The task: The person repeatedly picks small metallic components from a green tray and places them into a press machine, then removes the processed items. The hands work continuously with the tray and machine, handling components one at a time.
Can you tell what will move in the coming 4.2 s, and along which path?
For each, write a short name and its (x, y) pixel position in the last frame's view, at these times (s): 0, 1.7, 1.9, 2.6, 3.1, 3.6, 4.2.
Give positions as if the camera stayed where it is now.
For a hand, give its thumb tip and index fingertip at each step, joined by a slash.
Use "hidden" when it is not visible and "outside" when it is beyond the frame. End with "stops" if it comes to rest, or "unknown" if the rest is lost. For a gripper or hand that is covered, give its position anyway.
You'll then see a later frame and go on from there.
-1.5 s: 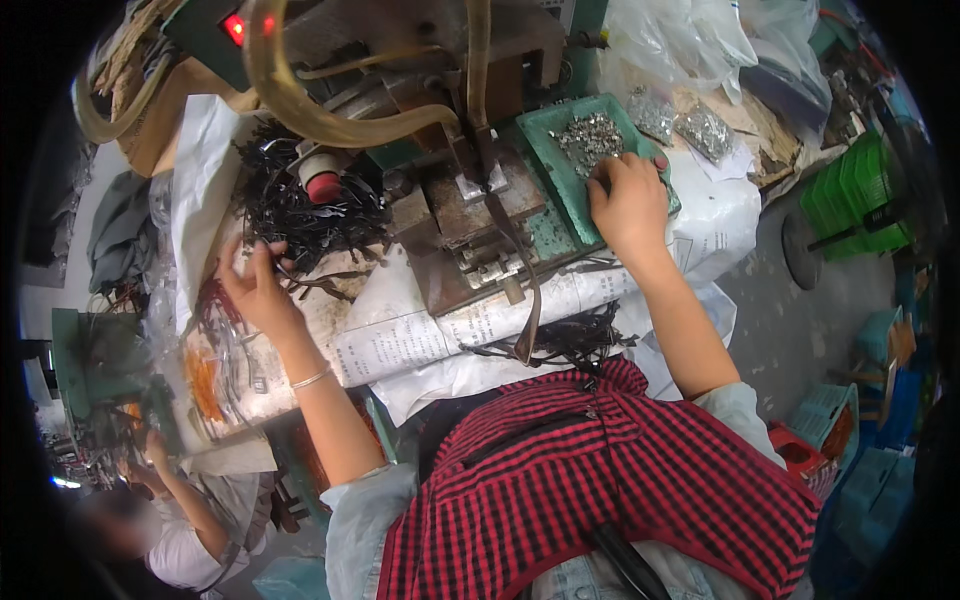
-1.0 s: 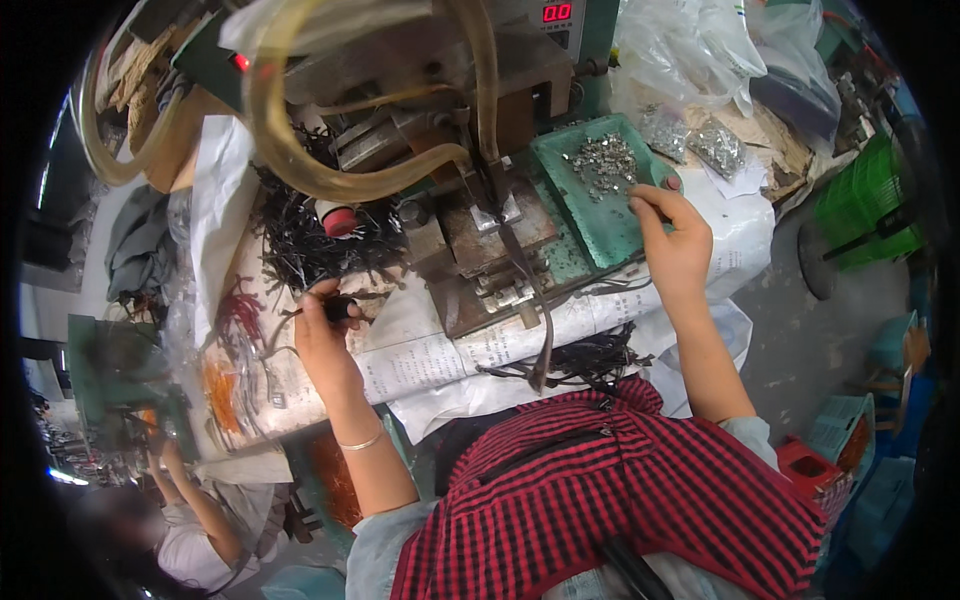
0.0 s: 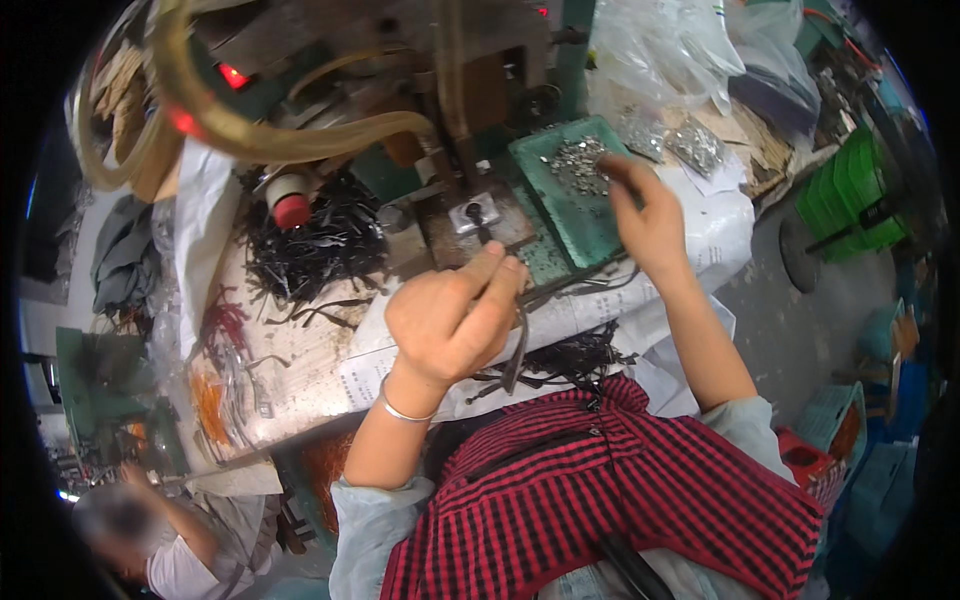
dark eyeglass temple arm: hidden hidden (314, 281) (521, 304) (525, 311) (519, 292) (519, 292)
left hand: (510, 270)/(515, 264) (313, 278)/(307, 262) (304, 279)/(317, 265) (508, 272)/(514, 269) (515, 288)/(515, 271) (329, 304)/(328, 300) (307, 276)/(308, 261)
right hand: (612, 192)/(604, 170) (504, 182)/(506, 138) (490, 199)/(502, 134) (565, 174)/(571, 118) (604, 208)/(608, 197) (618, 176)/(603, 152) (554, 196)/(546, 182)

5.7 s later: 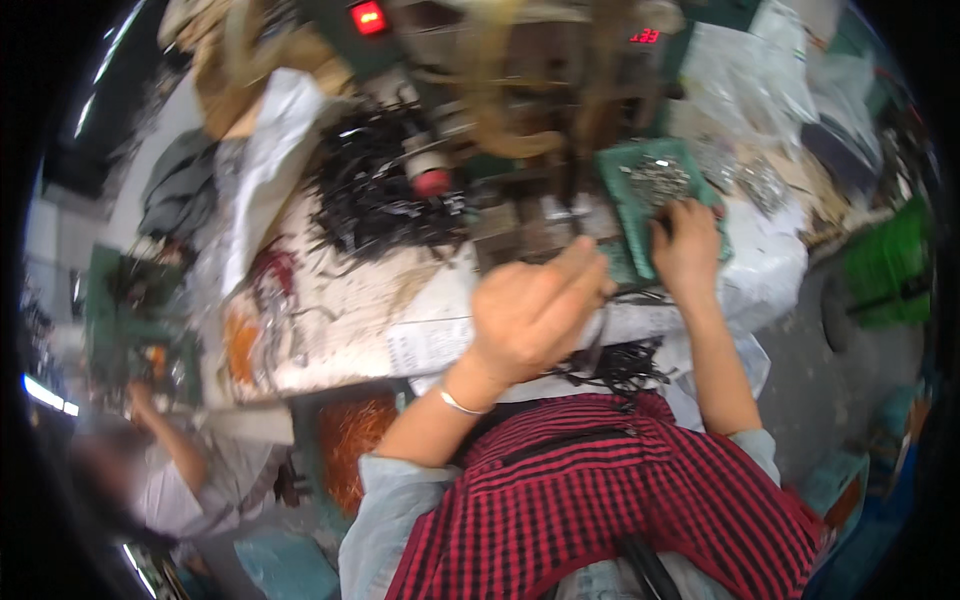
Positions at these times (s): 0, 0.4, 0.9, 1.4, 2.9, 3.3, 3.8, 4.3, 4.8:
dark eyeglass temple arm: (603, 307) (598, 283) (598, 283) (598, 283) hidden hidden hidden hidden hidden
dark eyeglass temple arm: hidden hidden hidden (363, 242) (578, 356) (586, 288) (606, 285) (585, 287) (585, 287)
small metal hinge: hidden (668, 203) (712, 237) (580, 160) hidden hidden hidden hidden hidden
small metal hinge: hidden hidden hidden hidden hidden hidden hidden (657, 193) (685, 242)
left hand: (588, 285)/(595, 269) (393, 202)/(394, 190) (378, 227)/(378, 210) (359, 238)/(365, 231) (606, 328)/(607, 312) (605, 283)/(607, 272) (587, 302)/(589, 292) (423, 240)/(416, 231) (352, 230)/(363, 231)
right hand: (657, 226)/(664, 219) (668, 208)/(669, 198) (714, 249)/(715, 238) (585, 195)/(597, 162) (671, 231)/(675, 226) (696, 188)/(694, 175) (697, 202)/(696, 194) (668, 199)/(667, 188) (696, 249)/(694, 236)

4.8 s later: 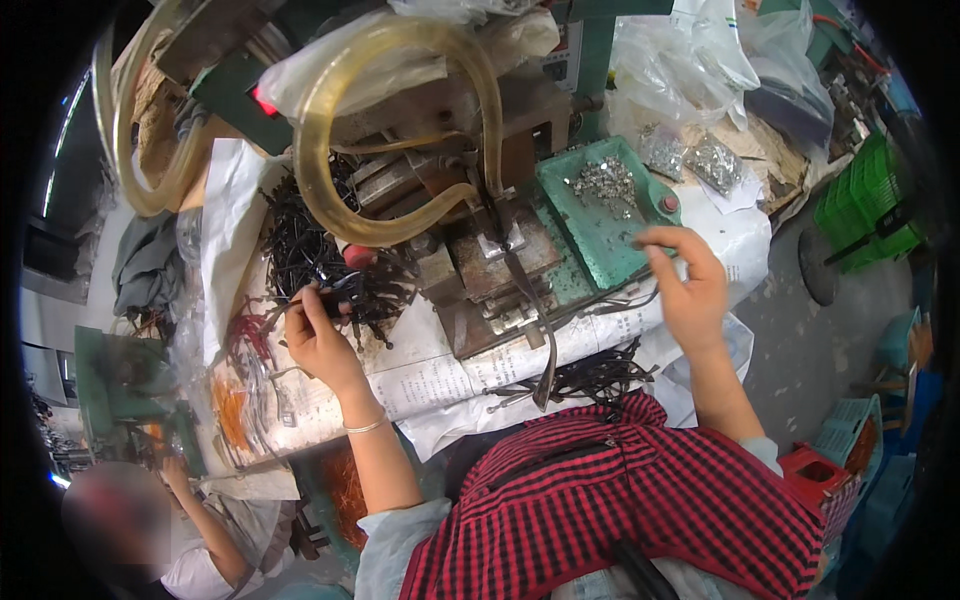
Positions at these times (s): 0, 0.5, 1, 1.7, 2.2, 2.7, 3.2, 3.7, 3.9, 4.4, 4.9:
dark eyeglass temple arm: (312, 295) (313, 317) (545, 323) (538, 313) (538, 313) (538, 313) hidden hidden hidden hidden hidden
dark eyeglass temple arm: hidden hidden hidden hidden hidden (348, 301) (402, 369) (546, 322) (543, 323) (545, 315) (545, 315)
small metal hinge: (636, 244) (506, 187) hidden hidden hidden hidden hidden hidden hidden hidden hidden
small metal hinge: hidden hidden hidden (634, 224) (648, 232) (506, 188) hidden hidden hidden hidden hidden
left hand: (308, 292)/(320, 290) (338, 295)/(338, 291) (536, 299)/(542, 296) (414, 385)/(415, 370) (350, 284)/(337, 284) (366, 302)/(356, 306) (435, 308)/(419, 309) (547, 293)/(542, 291) (542, 305)/(541, 295) (293, 278)/(292, 266) (309, 281)/(299, 269)
right hand: (648, 249)/(644, 237) (513, 224)/(524, 172) (627, 174)/(634, 138) (630, 238)/(634, 227) (655, 239)/(651, 229) (522, 213)/(523, 177) (513, 241)/(525, 172) (642, 217)/(641, 198) (617, 240)/(619, 230) (611, 217)/(607, 204) (658, 248)/(655, 236)

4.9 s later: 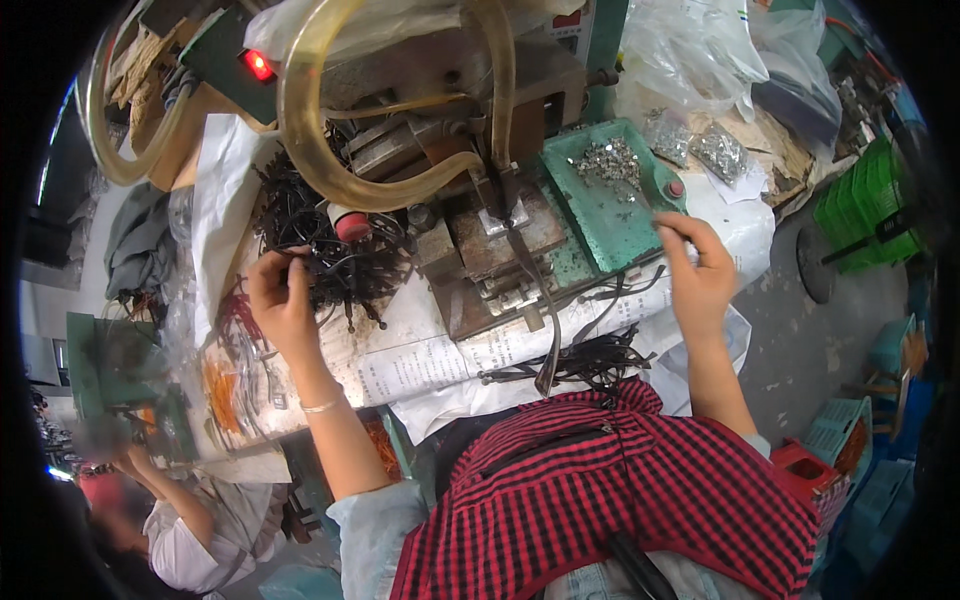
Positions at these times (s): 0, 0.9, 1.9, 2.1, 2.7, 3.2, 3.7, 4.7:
dark eyeglass temple arm: (291, 258) (513, 312) (549, 298) (549, 298) (549, 298) hidden hidden hidden
dark eyeglass temple arm: hidden hidden hidden hidden (353, 240) (411, 364) (543, 306) (541, 296)
left hand: (301, 257)/(291, 245) (530, 292)/(523, 286) (336, 315)/(321, 300) (352, 253)/(354, 227) (352, 246)/(351, 235) (449, 300)/(432, 298) (546, 276)/(543, 273) (355, 262)/(359, 254)
right hand: (663, 233)/(660, 220) (532, 231)/(539, 142) (630, 191)/(633, 180) (637, 178)/(634, 167) (561, 191)/(557, 165) (514, 231)/(529, 149) (651, 199)/(654, 173) (649, 209)/(648, 201)

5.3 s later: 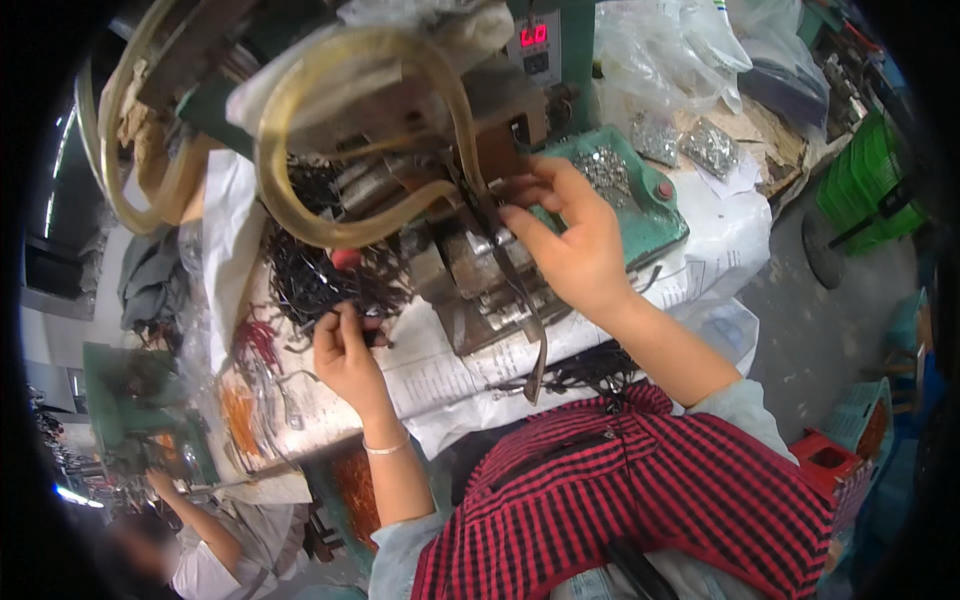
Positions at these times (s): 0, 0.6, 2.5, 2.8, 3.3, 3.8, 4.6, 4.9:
dark eyeglass temple arm: (339, 318) (537, 321) (543, 319) hidden hidden hidden hidden hidden
dark eyeglass temple arm: hidden hidden (339, 290) (323, 314) (536, 320) (529, 308) stops
small metal hinge: hidden hidden hidden hidden hidden (620, 216) (621, 230) (489, 189)
left hand: (350, 308)/(352, 304) (534, 284)/(533, 280) (343, 285)/(340, 287) (331, 309)/(324, 301) (522, 304)/(531, 304) (504, 381)/(507, 377) (332, 280)/(322, 274) (354, 286)/(357, 286)
right hand: (508, 216)/(514, 168) (591, 185)/(590, 132) (494, 229)/(511, 163) (516, 271)/(513, 179) (642, 200)/(635, 180) (623, 224)/(627, 217) (631, 234)/(625, 217) (509, 208)/(506, 172)

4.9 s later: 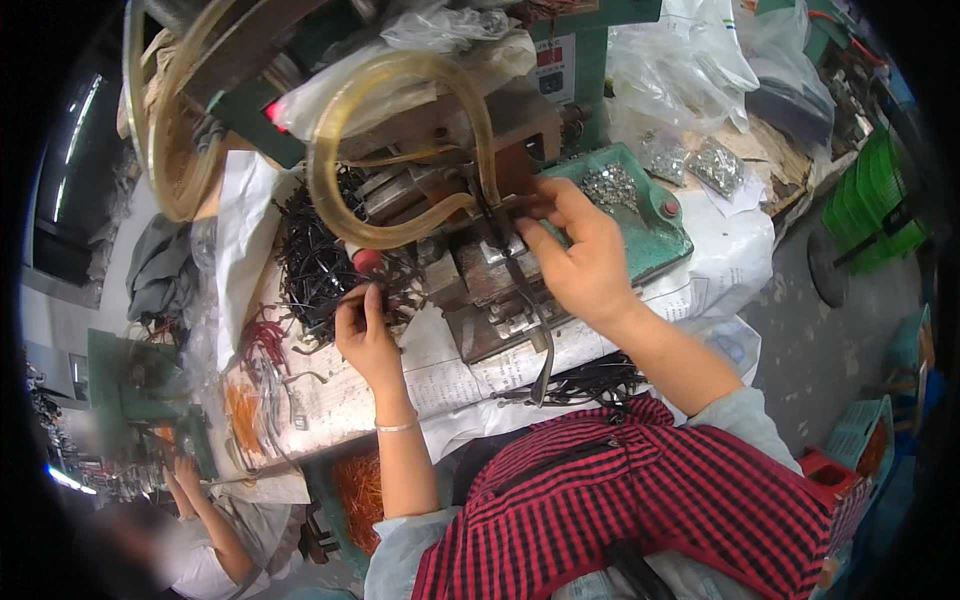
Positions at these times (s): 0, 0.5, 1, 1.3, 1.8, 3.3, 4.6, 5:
dark eyeglass temple arm: (354, 297) (289, 284) (541, 323) (542, 324) (578, 310) hidden hidden hidden
dark eyeglass temple arm: hidden hidden hidden hidden hidden (291, 284) (545, 321) (551, 326)
left hand: (369, 289)/(372, 289) (327, 252)/(321, 240) (543, 298)/(544, 291) (542, 293)/(542, 287) (362, 350)/(358, 337) (319, 251)/(316, 236) (544, 288)/(544, 283) (544, 306)/(547, 292)
right hand: (526, 222)/(524, 187) (506, 238)/(510, 183) (598, 193)/(600, 138) (643, 250)/(642, 237) (651, 231)/(651, 220) (501, 240)/(527, 186) (643, 189)/(653, 156) (624, 241)/(628, 236)

